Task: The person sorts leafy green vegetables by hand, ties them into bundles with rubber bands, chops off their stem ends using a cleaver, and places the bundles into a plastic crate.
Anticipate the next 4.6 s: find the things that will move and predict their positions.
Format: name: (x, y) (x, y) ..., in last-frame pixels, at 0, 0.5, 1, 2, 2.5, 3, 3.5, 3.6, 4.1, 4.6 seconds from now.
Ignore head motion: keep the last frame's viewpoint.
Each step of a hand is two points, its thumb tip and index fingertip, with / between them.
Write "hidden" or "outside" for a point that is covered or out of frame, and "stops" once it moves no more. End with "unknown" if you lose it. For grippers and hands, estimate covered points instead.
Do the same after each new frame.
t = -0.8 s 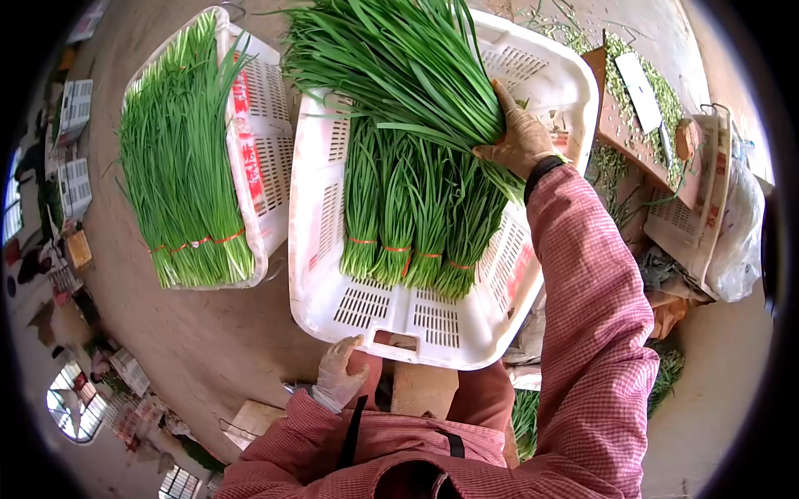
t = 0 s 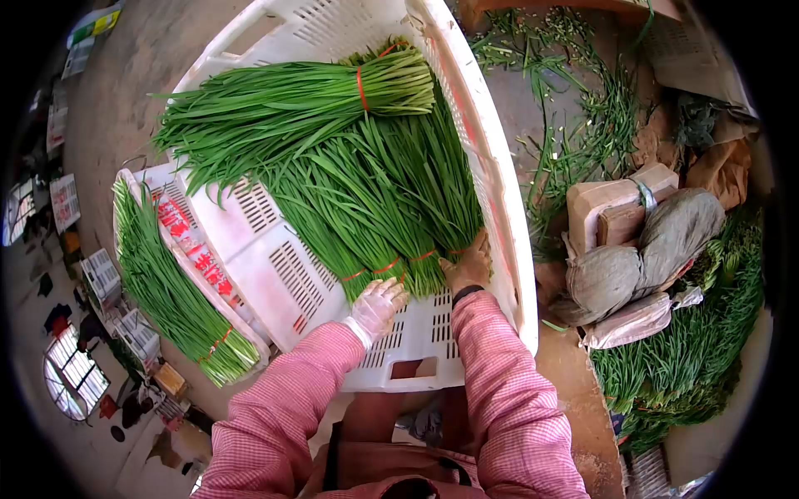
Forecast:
chive bundle with red band: (306, 102) (306, 102) (306, 102) (306, 102) (306, 102) (297, 108) (283, 171) (332, 166) (456, 184) (461, 179)
chive bundle with red band: (446, 190) (444, 191) (448, 192) (435, 199) (428, 195) (429, 193) (431, 199) (430, 193) (416, 204) (414, 201)
left hand: (389, 313)/(404, 294) (419, 269)/(435, 254) (440, 266)/(442, 258) (450, 271)/(454, 259) (450, 256)/(441, 248) (445, 262)/(449, 251) (441, 260)/(442, 249) (439, 261)/(441, 251) (431, 262)/(426, 261) (435, 262)/(427, 256)
right hand: (444, 263)/(487, 230) (449, 252)/(487, 222) (451, 257)/(489, 227) (423, 276)/(444, 249) (404, 171)/(410, 116) (349, 125)/(331, 68) (328, 246)/(392, 172) (362, 270)/(432, 240) (446, 260)/(490, 244) (450, 254)/(485, 232)

